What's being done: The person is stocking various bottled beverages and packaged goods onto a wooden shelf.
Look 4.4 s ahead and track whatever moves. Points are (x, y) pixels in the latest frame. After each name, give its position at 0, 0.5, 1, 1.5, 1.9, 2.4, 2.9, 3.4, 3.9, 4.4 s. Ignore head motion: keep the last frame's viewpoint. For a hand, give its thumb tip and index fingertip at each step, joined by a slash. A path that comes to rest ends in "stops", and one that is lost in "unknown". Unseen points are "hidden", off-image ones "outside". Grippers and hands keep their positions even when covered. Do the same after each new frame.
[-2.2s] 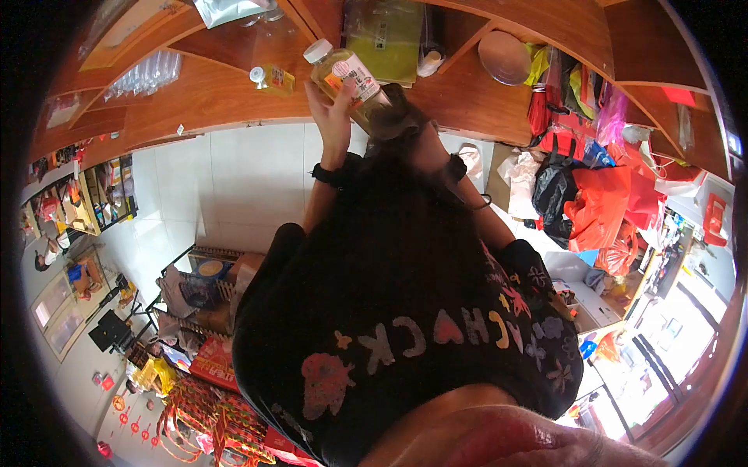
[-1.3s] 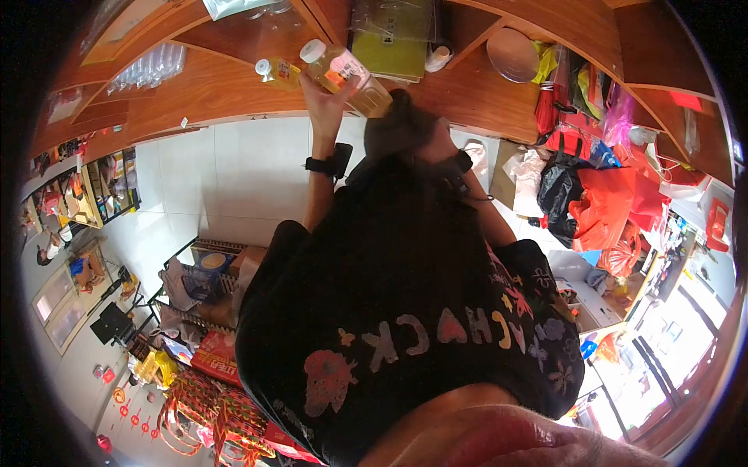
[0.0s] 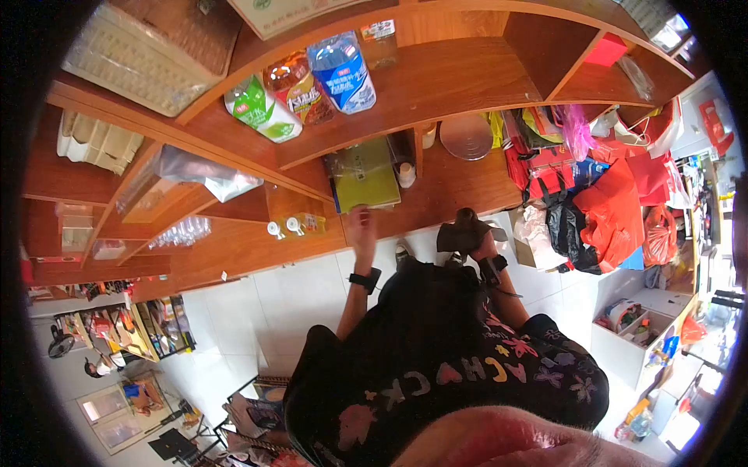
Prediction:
amber tea bottle with white cap: (379, 42) (379, 42) (390, 39) (439, 61) (436, 91) (433, 172) (444, 231) (434, 203) (410, 212) (393, 217)
dark gray cleaning cloth: (462, 235) (477, 231) (497, 236) (491, 228) (514, 187) (482, 171) (475, 246) (458, 218) (442, 219) (445, 246)
left hand: (365, 213)/(361, 210) (442, 66)/(431, 40) (395, 12)/(383, 11) (460, 68)/(440, 38) (468, 95)/(450, 67) (465, 197)/(452, 157) (438, 231)/(448, 189) (419, 185)/(418, 170) (405, 200)/(395, 181) (373, 194)/(376, 180)
right hand: (465, 222)/(460, 217) (491, 211)/(481, 210) (508, 220)/(506, 221) (510, 215)/(501, 207) (514, 192)/(512, 176) (456, 214)/(456, 184) (457, 231)/(436, 228) (454, 219)/(441, 207) (438, 222)/(429, 214) (438, 230)/(424, 227)

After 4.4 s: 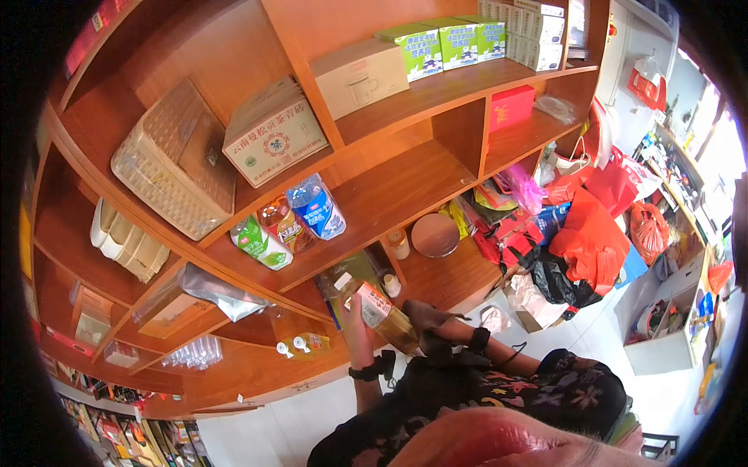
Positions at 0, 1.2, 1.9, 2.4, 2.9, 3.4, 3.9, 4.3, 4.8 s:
amber tea bottle with white cap: (376, 312) (378, 318) (379, 312) (410, 324) (391, 336) (392, 363) (387, 360) (378, 352) (375, 349)
dark gray cleaning cloth: (428, 327) (402, 296) (413, 327) (439, 337) (419, 310) (386, 331) (379, 333) (385, 321) (383, 321)
left hand: (354, 295)/(355, 285) (386, 315)/(379, 300) (373, 315)/(356, 298) (431, 332)/(399, 305) (413, 343)/(379, 321) (406, 352)/(371, 328) (394, 351)/(371, 329) (382, 339)/(357, 330) (393, 341)/(353, 332)
right hand: (417, 315)/(407, 317) (398, 314)/(392, 309) (414, 309)/(400, 315) (424, 333)/(414, 326) (418, 330)/(410, 320) (390, 351)/(376, 333) (389, 335)/(377, 322) (392, 333)/(382, 322) (388, 329)/(379, 316)

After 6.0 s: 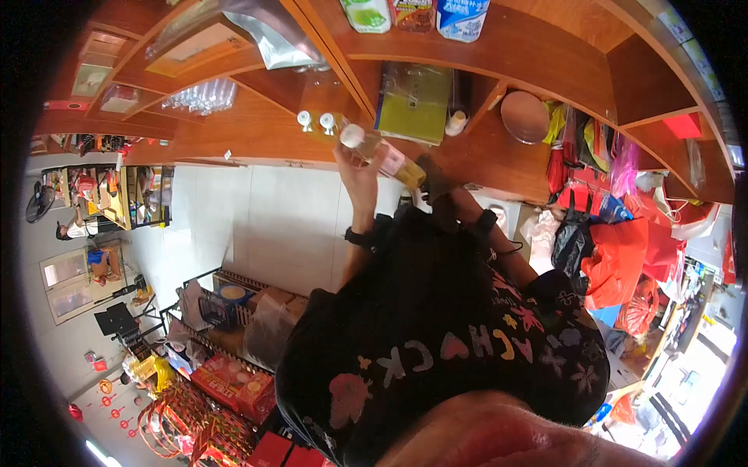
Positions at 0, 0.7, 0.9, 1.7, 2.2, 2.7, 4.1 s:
amber tea bottle with white cap: (385, 158) (353, 150) (356, 143) (366, 137) (367, 141) (359, 135) (382, 138)
dark gray cleaning cloth: (439, 187) (509, 204) (500, 203) (500, 209) (498, 205) stops
left hand: (387, 148)/(356, 131) (359, 136)/(337, 138) (360, 130)/(336, 135) (378, 129)/(350, 125) (377, 146)/(353, 126) (360, 132)/(342, 129) unknown
right hand: (438, 178)/(425, 178) (521, 195)/(514, 189) (512, 198)/(504, 192) (513, 205)/(503, 198) (508, 199)/(499, 193) (508, 199)/(501, 191) (506, 191)/(495, 187)

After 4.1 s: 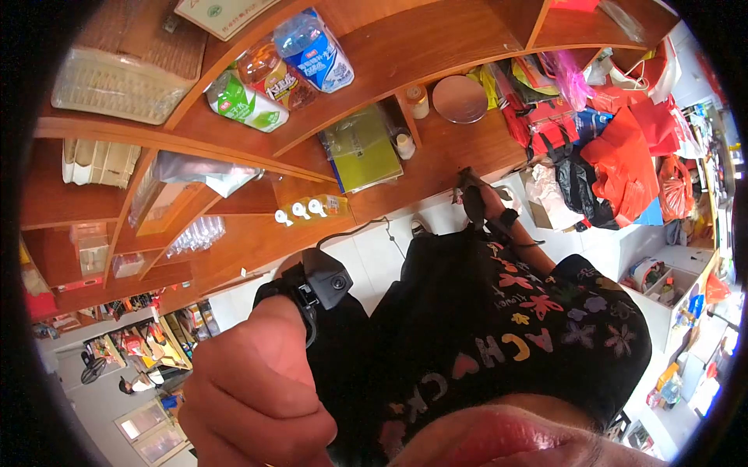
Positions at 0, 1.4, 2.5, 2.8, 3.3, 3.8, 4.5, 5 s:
dark gray cleaning cloth: (471, 196) (489, 197) (470, 134) (424, 164) (438, 197) (431, 216) (403, 231) (421, 241)
large blue-label drink bottle: (313, 53) (320, 46) (369, 149) (372, 167) (381, 188) (381, 194) (409, 191) (399, 199)
right hand: (473, 179)/(462, 182) (494, 183)/(485, 184) (472, 181)/(465, 172) (425, 199)/(408, 173) (434, 205)/(423, 199) (425, 209)/(419, 209) (444, 171)/(419, 184) (432, 178)/(418, 183)

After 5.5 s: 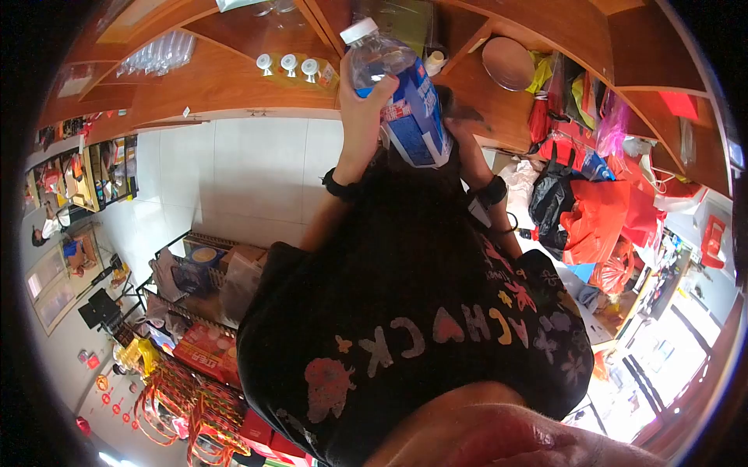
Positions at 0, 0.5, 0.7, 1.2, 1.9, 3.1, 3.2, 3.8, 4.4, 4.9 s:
dark gray cleaning cloth: (451, 123) (454, 60) (454, 82) (428, 85) (399, 144) (398, 138) (398, 138) (373, 110) (414, 93) (430, 112)
large blue-label drink bottle: (401, 99) (412, 89) (417, 102) (418, 117) (348, 94) (339, 96) (338, 97) (309, 98) (215, 95) (234, 80)
left hand: (388, 77)/(367, 53) (442, 119)/(389, 58) (444, 135)/(403, 68) (438, 152)/(408, 85) (348, 98)/(301, 76) (281, 83)/(308, 63) (281, 86)/(310, 66) (265, 82)/(282, 66) (213, 83)/(196, 83) (236, 68)/(213, 73)
right hand: (447, 118)/(429, 117) (433, 122)/(432, 102) (433, 119)/(447, 79) (412, 98)/(425, 74) (400, 137)/(397, 119) (408, 128)/(398, 116) (406, 123)/(394, 114) (384, 124)/(373, 110) (423, 94)/(421, 82) (429, 121)/(440, 107)

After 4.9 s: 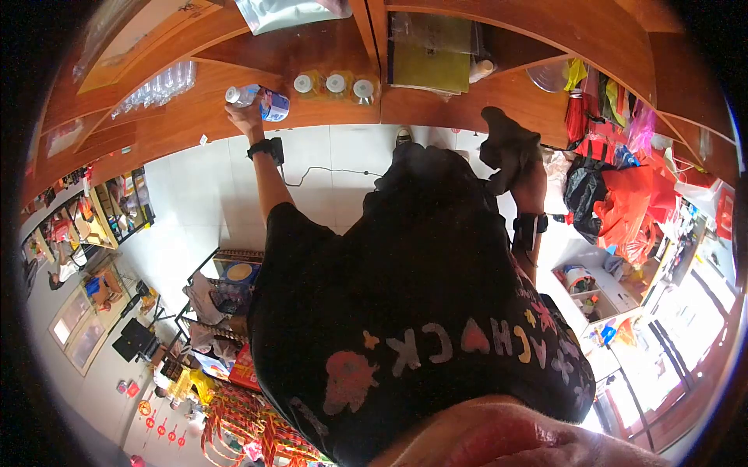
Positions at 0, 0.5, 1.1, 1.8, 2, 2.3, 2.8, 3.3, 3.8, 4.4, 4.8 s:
dark gray cleaning cloth: (507, 146) (474, 137) (520, 154) (577, 187) (588, 199) (592, 214) (589, 194) (581, 189) (579, 197) (579, 197) (585, 194)
large blue-label drink bottle: hidden outside outside outside outside outside (702, 108) (702, 108) (702, 108) (702, 108) (653, 24)
left hand: (262, 91)/(233, 99) (266, 85)/(234, 99) (298, 105)/(279, 101) unknown
right hand: (509, 156)/(515, 139) (488, 149)/(490, 126) (546, 144)/(520, 128) (595, 185)/(586, 170) (602, 198)/(597, 185) (605, 213)/(600, 201) (600, 197)/(597, 183) (595, 189)/(590, 176) (593, 195)/(587, 183) (595, 195)/(588, 182) (601, 192)/(593, 180)

